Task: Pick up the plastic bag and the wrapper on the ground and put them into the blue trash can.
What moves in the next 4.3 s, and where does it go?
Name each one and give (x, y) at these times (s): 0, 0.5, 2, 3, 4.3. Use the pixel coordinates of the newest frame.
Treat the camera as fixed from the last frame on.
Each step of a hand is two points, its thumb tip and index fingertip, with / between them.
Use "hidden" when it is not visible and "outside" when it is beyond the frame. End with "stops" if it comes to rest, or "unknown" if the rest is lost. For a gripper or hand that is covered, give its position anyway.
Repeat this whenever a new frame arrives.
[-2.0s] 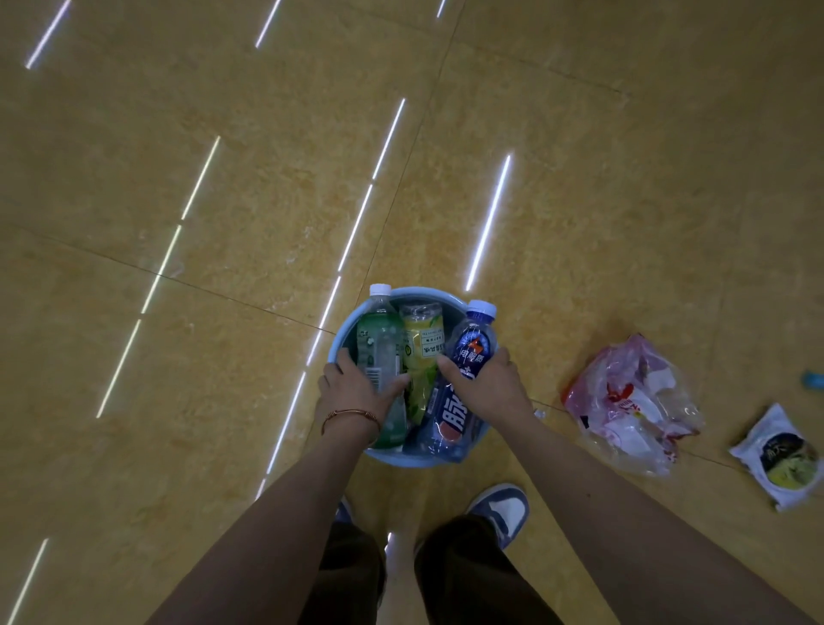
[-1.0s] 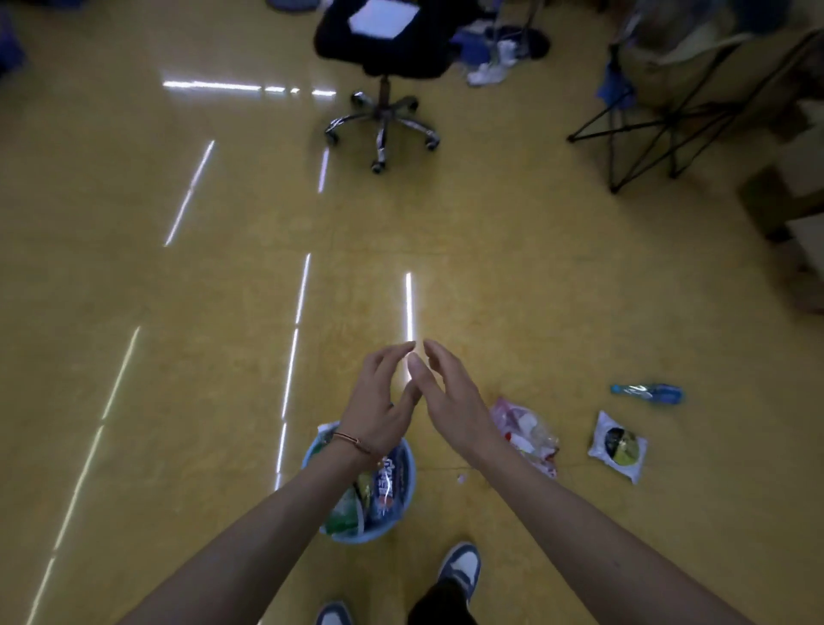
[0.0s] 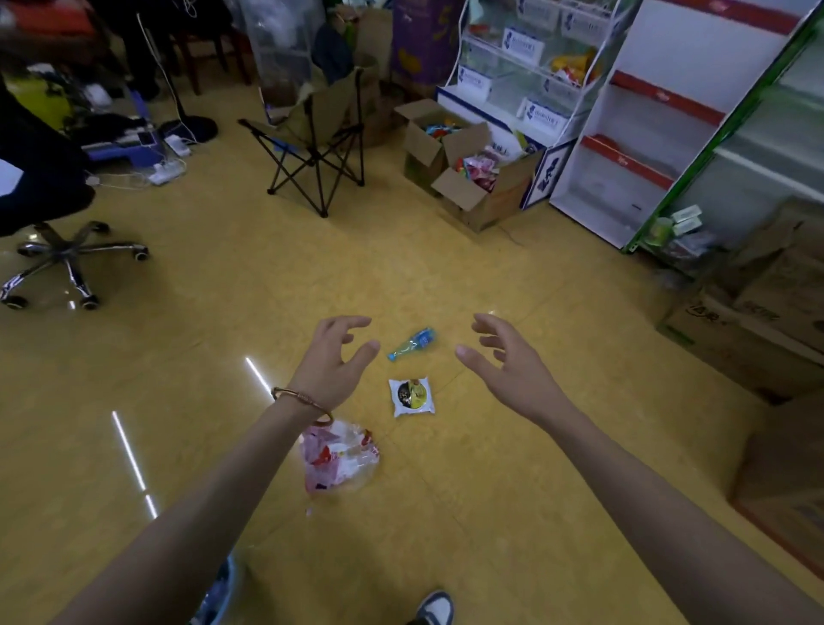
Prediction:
pink and clear plastic bag: (339, 455) (339, 455) (339, 455) (345, 457) (350, 426)
white snack wrapper: (412, 396) (412, 396) (412, 396) (413, 397) (390, 366)
left hand: (376, 338)/(372, 317) (342, 312)/(337, 304) (318, 323)/(306, 322) (357, 447)/(340, 412) (326, 415)/(323, 419)
right hand: (457, 344)/(473, 311) (405, 296)/(415, 266) (351, 298)/(344, 289) (407, 395)/(380, 386) (383, 357)/(382, 346)

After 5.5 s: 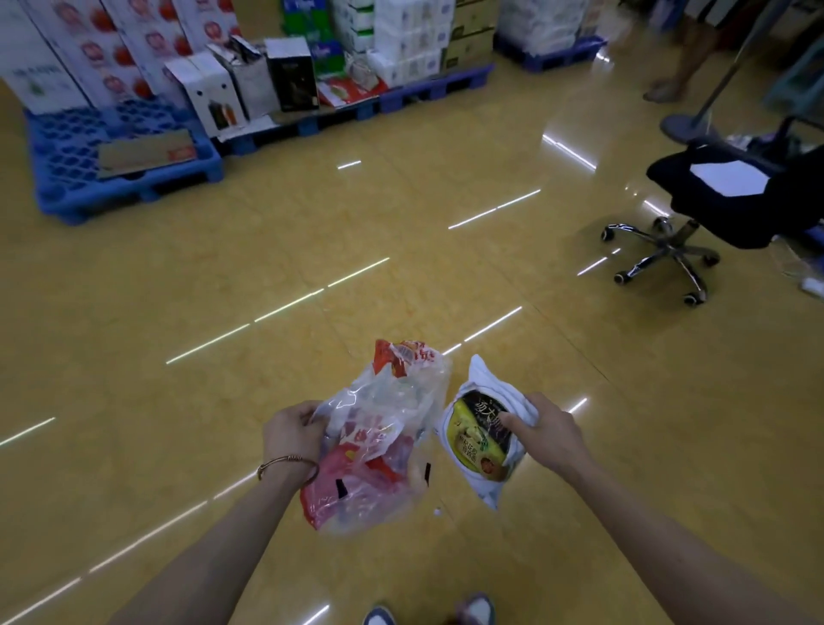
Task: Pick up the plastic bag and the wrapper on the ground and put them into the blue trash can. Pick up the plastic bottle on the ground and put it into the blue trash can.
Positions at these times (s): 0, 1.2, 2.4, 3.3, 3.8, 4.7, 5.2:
pink and clear plastic bag: (376, 436) (386, 350) (400, 382) (399, 381) (402, 373) stops
white snack wrapper: (483, 432) (412, 387) (395, 425) (391, 426) (392, 423) (392, 423) hidden
left hand: (320, 417)/(331, 415) (363, 334)/(377, 321) (393, 397)/(399, 381) (383, 399)/(388, 373) (395, 363)/(396, 353) (527, 389)/(537, 369) outside
right hand: (501, 412)/(517, 400) (427, 371)/(443, 376) (413, 392)/(426, 401) (409, 393)/(426, 403) (434, 392)/(445, 404) (558, 433)/(587, 453) outside

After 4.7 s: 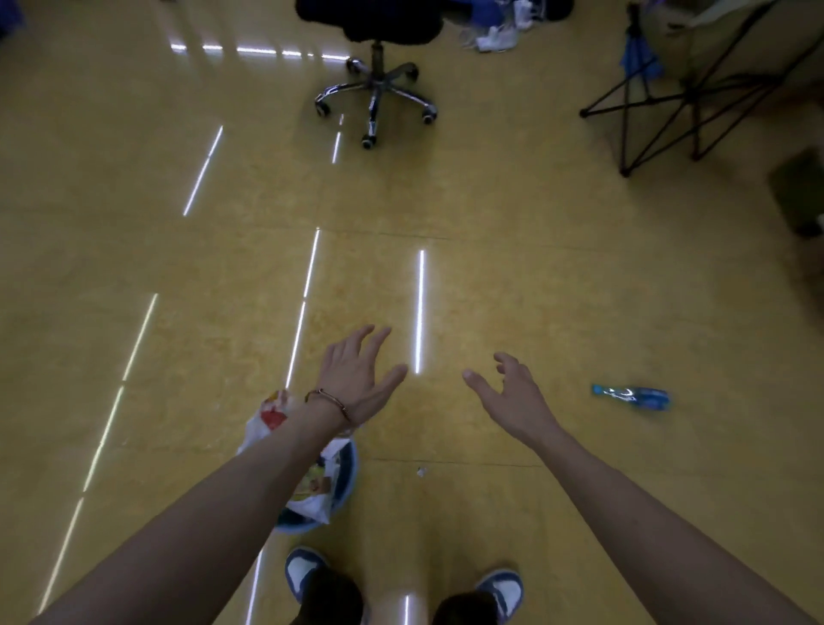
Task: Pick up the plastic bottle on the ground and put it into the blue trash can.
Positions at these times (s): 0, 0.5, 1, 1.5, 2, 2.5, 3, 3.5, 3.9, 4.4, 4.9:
clear bottle with light blue cap: (635, 396) (635, 396) (635, 396) (635, 396) (635, 396) (635, 396) (635, 396) (622, 397) (654, 361) (793, 228) outside
left hand: (405, 366)/(390, 323) (807, 371)/(781, 346) outside outside outside (761, 333)/(729, 323) (631, 377)/(620, 365) (620, 372)/(599, 357) (654, 361)/(633, 345) (800, 259)/(762, 232) outside
right hand: (465, 367)/(495, 349) outside outside outside outside (756, 343)/(746, 323) (663, 390)/(659, 365) (640, 409)/(632, 387) (660, 374)/(660, 355) (813, 244)/(794, 221) outside

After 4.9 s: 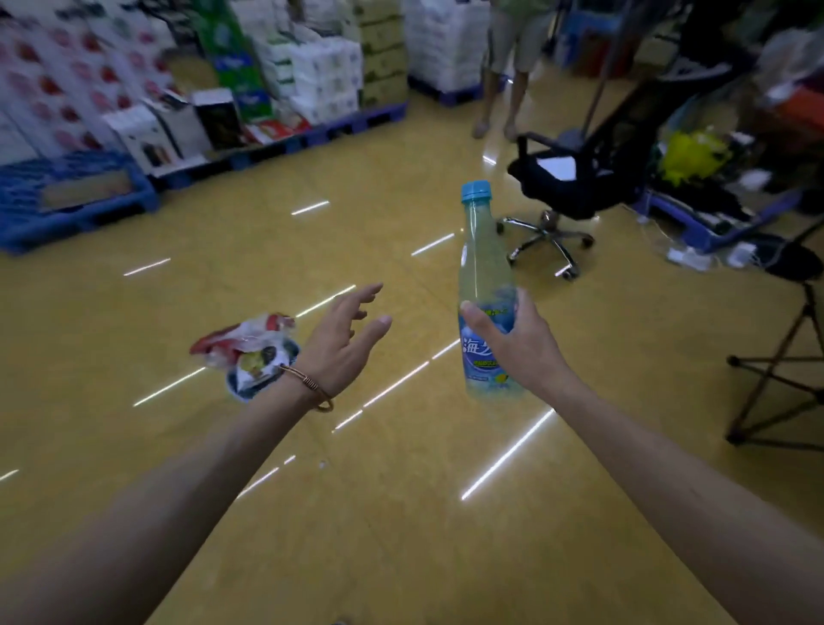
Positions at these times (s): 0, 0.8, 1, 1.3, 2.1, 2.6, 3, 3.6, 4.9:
pink and clear plastic bag: (242, 340) (242, 340) (242, 340) (242, 340) (242, 340) (242, 340) (242, 340) (264, 339) (265, 340)
clear bottle with light blue cap: (487, 296) (135, 215) (108, 194) (88, 142) (204, 161) (247, 223) (257, 312) (262, 345) (250, 340)
left hand: (388, 313)/(381, 280) (5, 242)/(19, 217) (16, 222)/(13, 199) (26, 171)/(21, 154) (167, 166)/(177, 157) (224, 213)/(238, 204) (234, 280)/(246, 274) (252, 320)/(262, 313) (249, 318)/(256, 310)
right hand: (466, 303)/(486, 296) (124, 223)/(159, 208) (97, 203)/(130, 190) (75, 154)/(108, 142) (193, 163)/(225, 167) (239, 222)/(267, 228) (253, 303)/(270, 320) (258, 340)/(269, 352) (266, 322)/(289, 344)

